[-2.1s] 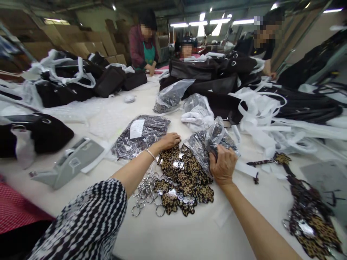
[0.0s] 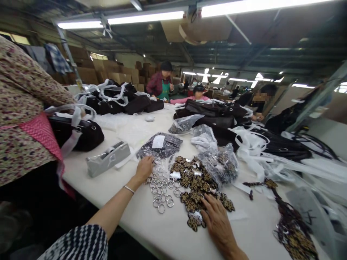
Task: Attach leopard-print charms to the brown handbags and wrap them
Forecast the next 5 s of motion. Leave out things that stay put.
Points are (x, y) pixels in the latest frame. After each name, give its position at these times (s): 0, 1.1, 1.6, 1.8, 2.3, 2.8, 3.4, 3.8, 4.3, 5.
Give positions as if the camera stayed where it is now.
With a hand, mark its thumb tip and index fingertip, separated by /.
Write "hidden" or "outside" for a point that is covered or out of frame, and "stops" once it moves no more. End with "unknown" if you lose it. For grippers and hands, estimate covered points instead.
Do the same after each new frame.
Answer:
pile of leopard-print charms: (198, 186) (198, 186) (198, 186) (198, 186) (198, 186) (198, 186) (198, 186) (198, 186) (198, 186) (186, 173)
bunch of brown braided cords: hidden hidden hidden hidden hidden (142, 168) (179, 162) (236, 205) (248, 228) (234, 223)
left hand: (152, 163)/(154, 159) (167, 154)/(165, 143) (165, 157)/(162, 147) (165, 156)/(164, 151) (153, 169)/(160, 166) (137, 162)/(135, 159) (171, 158)/(167, 152) (226, 201)/(226, 192) (191, 229)/(196, 204) (198, 175)/(200, 175)

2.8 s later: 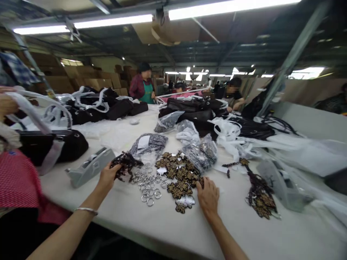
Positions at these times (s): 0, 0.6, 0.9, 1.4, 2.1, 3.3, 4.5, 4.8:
pile of leopard-print charms: (179, 176) (179, 176) (179, 176) (179, 176) (172, 162) stops
bunch of brown braided cords: (126, 164) (152, 149) (204, 175) (215, 192) (207, 191) stops
silver key ring: hidden hidden hidden hidden hidden (168, 195) (179, 215) (177, 219)
left hand: (124, 161)/(122, 159) (152, 150)/(149, 145) (204, 178)/(205, 171) (179, 209)/(182, 187) (183, 163)/(185, 162) (166, 202)/(167, 198) (177, 218)/(176, 210) (174, 224)/(180, 224)
right hand: (199, 179)/(203, 174) (176, 177)/(177, 169) (232, 182)/(227, 179) (194, 197)/(194, 183) (186, 179)/(187, 168) (179, 197)/(176, 201) (183, 215)/(183, 219) (179, 216)/(179, 222)

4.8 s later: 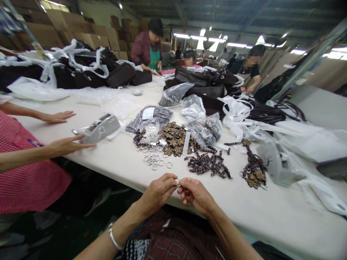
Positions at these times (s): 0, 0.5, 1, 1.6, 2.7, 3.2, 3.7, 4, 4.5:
silver key ring: (178, 183) (170, 180) (168, 177) (175, 180) (176, 185) (176, 186) stops
leopard-print charm: hidden hidden (177, 153) (187, 180) (183, 200) (184, 202) (188, 199) (187, 205) (186, 204)
left hand: (175, 187)/(180, 187) (170, 183)/(168, 185) (169, 180)/(167, 182) (175, 183)/(173, 185) (176, 187)/(175, 190) (174, 190)/(177, 194) stops
right hand: (180, 181)/(179, 186) (175, 153)/(176, 150) (175, 154)/(175, 154) (184, 175)/(185, 171) (178, 188)/(181, 189) (180, 189)/(183, 190) (184, 188)/(187, 190) (181, 193)/(185, 195) (182, 192)/(186, 193)

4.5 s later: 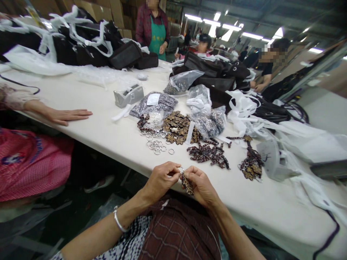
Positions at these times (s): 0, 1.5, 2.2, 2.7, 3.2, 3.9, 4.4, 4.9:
silver key ring: (181, 170) (156, 176) (165, 182) (166, 182) (165, 179) (166, 170) (169, 171) (170, 172)
leopard-print charm: (188, 185) (164, 186) (169, 197) (168, 196) (174, 180) (169, 170) (171, 171) (173, 173)
left hand: (178, 175)/(181, 177) (153, 180)/(155, 183) (163, 183)/(166, 187) (163, 185)/(165, 188) (164, 181)/(161, 184) (164, 171)/(162, 175) (169, 172)/(166, 175) (169, 174)/(167, 177)
right hand: (185, 174)/(188, 176) (158, 175)/(163, 177) (168, 185)/(169, 187) (169, 184)/(169, 185) (175, 173)/(176, 173) (194, 154)/(191, 148) (196, 143)/(194, 143) (190, 163)/(185, 164)

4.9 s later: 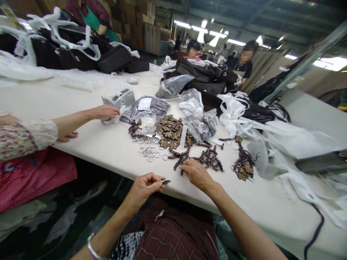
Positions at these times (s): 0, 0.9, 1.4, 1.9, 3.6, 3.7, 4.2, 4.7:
silver key ring: (164, 181) (164, 173) (164, 174) (166, 177) (173, 204) (174, 204) (189, 196) (197, 188)
leopard-print charm: (166, 182) (167, 172) hidden hidden (186, 215) (185, 217) (190, 212) (197, 206)
brown braided cord: (182, 165) (185, 159) (182, 169) (178, 180) (190, 219) (189, 224) (196, 222) (205, 216)
left hand: (163, 183)/(161, 186) (164, 176)/(163, 180) (166, 175)/(167, 176) (165, 182)/(166, 182) (169, 201)/(172, 202) (170, 200)/(173, 203) (191, 192)/(187, 197) (196, 182)/(194, 183)
right hand: (185, 169)/(180, 170) (190, 157)/(188, 157) (169, 175)/(164, 173) (169, 180)/(166, 178) (177, 205)/(175, 211) (177, 206)/(175, 213) (199, 204)/(192, 207) (208, 198)/(201, 200)

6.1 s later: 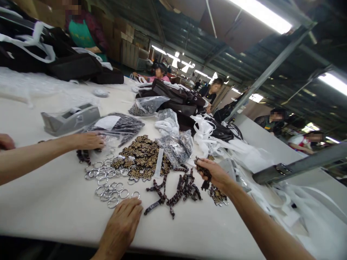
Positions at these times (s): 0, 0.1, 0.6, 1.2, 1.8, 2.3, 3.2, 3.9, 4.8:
pile of leopard-print charms: (141, 157) (141, 157) (141, 157) (141, 157) (138, 157) (138, 156) (129, 157) (115, 161) (128, 156)
bunch of brown braided cords: (176, 190) (176, 190) (174, 193) (152, 183) (144, 185) (148, 184) stops
silver key ring: (196, 160) (198, 153) hidden hidden hidden hidden hidden hidden hidden
left hand: (138, 213)/(143, 210) (138, 213)/(144, 210) (138, 211)/(143, 210) (133, 204)/(137, 197) (121, 199)/(124, 192) (117, 198)/(123, 190) (117, 198)/(124, 192) (114, 197)/(122, 193) (99, 191)/(93, 169)
right hand: (196, 162)/(198, 164) (199, 157)/(200, 159) (183, 187)/(184, 176) (147, 190)/(155, 172) (150, 188)/(151, 172) (153, 160)/(161, 149) (137, 146)/(146, 138) (102, 142)/(107, 135) (115, 196)/(124, 167)

